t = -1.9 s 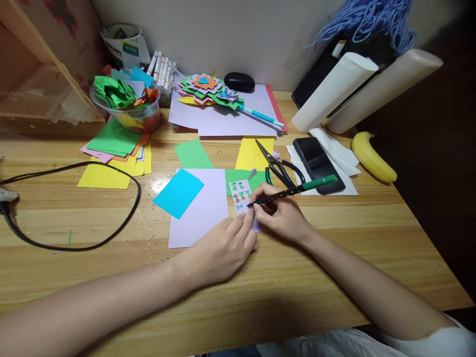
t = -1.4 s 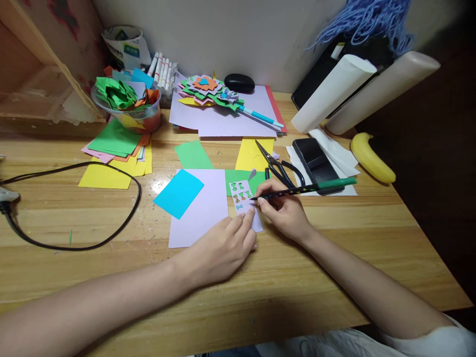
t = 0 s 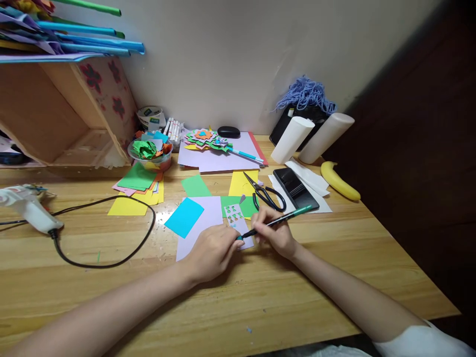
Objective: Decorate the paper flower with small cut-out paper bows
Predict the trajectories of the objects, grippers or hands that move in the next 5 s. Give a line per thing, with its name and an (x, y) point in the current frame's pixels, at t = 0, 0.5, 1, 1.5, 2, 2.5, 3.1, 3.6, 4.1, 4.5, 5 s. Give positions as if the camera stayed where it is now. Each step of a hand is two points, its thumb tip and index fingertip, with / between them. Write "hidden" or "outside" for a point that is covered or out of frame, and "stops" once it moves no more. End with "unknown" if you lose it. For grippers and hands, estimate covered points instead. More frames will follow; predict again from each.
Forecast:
black marker with green end: (278, 220) (273, 212) (273, 215) (272, 216) (272, 217) (272, 214) (276, 210) (276, 218) stops
green marker cap: (239, 238) (249, 254) stops
left hand: (240, 243)/(236, 246) (250, 261)/(245, 249) (250, 262)/(244, 254) stops
right hand: (255, 222)/(263, 228) (246, 218)/(249, 219) (248, 224)/(249, 227) (247, 224)/(248, 226) (246, 225)/(248, 227) (248, 226)/(250, 227) (248, 218)/(247, 217) (242, 220)/(252, 227) stops

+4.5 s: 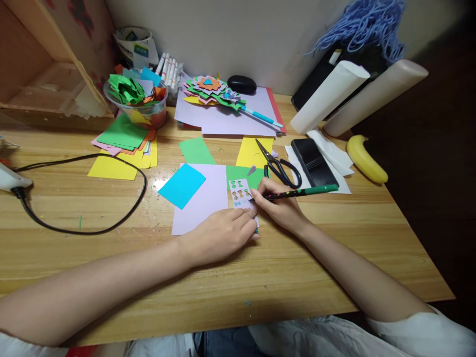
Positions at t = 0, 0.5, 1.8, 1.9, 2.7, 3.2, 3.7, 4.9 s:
black marker with green end: (294, 193) (293, 195) (289, 186) (289, 185) (289, 187) (290, 185) (293, 183) (286, 204)
left hand: (258, 238)/(248, 229) (258, 238)/(248, 231) (257, 238)/(249, 226) (257, 239)/(249, 227) (258, 239)/(247, 229) (258, 239)/(248, 229) (257, 238)/(248, 227) (256, 246)/(245, 241)
right hand: (252, 192)/(264, 202) (251, 194)/(262, 204) (254, 202)/(257, 200) (255, 201)/(259, 200) (253, 199)/(257, 199) (255, 199)/(259, 199) (255, 189)/(256, 188) (247, 212)/(248, 211)

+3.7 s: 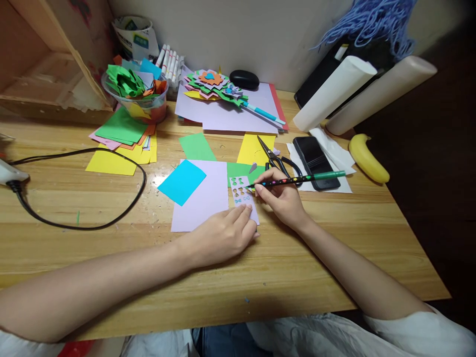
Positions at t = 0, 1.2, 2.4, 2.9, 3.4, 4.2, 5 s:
black marker with green end: (295, 180) (287, 202) (285, 200) (287, 198) (285, 199) (288, 197) (288, 194)
left hand: (257, 236)/(248, 224) (256, 244)/(245, 239) (255, 243)/(245, 240) (255, 244)/(245, 236) stops
right hand: (256, 187)/(257, 185) (248, 210)/(249, 208) (247, 212)/(248, 211) (250, 208)/(251, 208) (248, 209)/(249, 208) (249, 207)/(251, 207) (251, 208)/(254, 209)

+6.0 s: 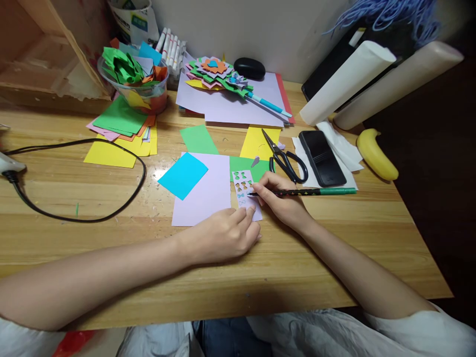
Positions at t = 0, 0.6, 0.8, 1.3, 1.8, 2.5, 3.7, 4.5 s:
black marker with green end: (302, 192) (301, 193) (300, 194) (300, 193) (301, 189) (303, 190) (302, 189) (317, 161)
right hand: (253, 186)/(263, 198) (252, 187)/(266, 203) (251, 189)/(264, 204) (251, 190)/(264, 205) (253, 187)/(265, 204) (255, 185)/(268, 203) (256, 184)/(271, 202) (308, 159)/(330, 151)

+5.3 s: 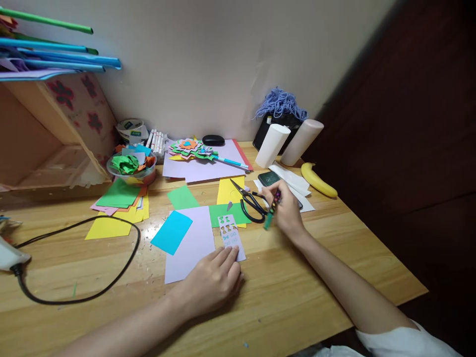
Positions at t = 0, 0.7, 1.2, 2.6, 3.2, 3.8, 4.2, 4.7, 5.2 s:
black marker with green end: (273, 208) (266, 220) (261, 223) (258, 223) (259, 223) (256, 226) stops
right hand: (265, 190)/(268, 193) (234, 223)/(244, 229) (236, 228)/(249, 233) (237, 229)/(250, 232) (237, 227)/(250, 233) (231, 229)/(243, 239) stops

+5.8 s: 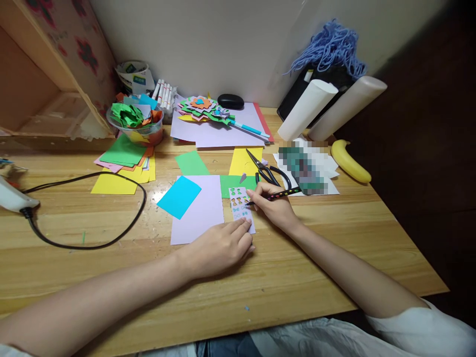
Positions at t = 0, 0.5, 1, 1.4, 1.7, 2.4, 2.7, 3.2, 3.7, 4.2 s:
right hand: (247, 194)/(259, 207) (243, 197)/(255, 208) (245, 196)/(256, 208) (247, 193)/(257, 207) (248, 194)/(260, 206) (248, 188)/(258, 202) (243, 195)/(247, 195) (244, 195)/(253, 204) (245, 195)/(257, 208) (246, 195)/(257, 208)

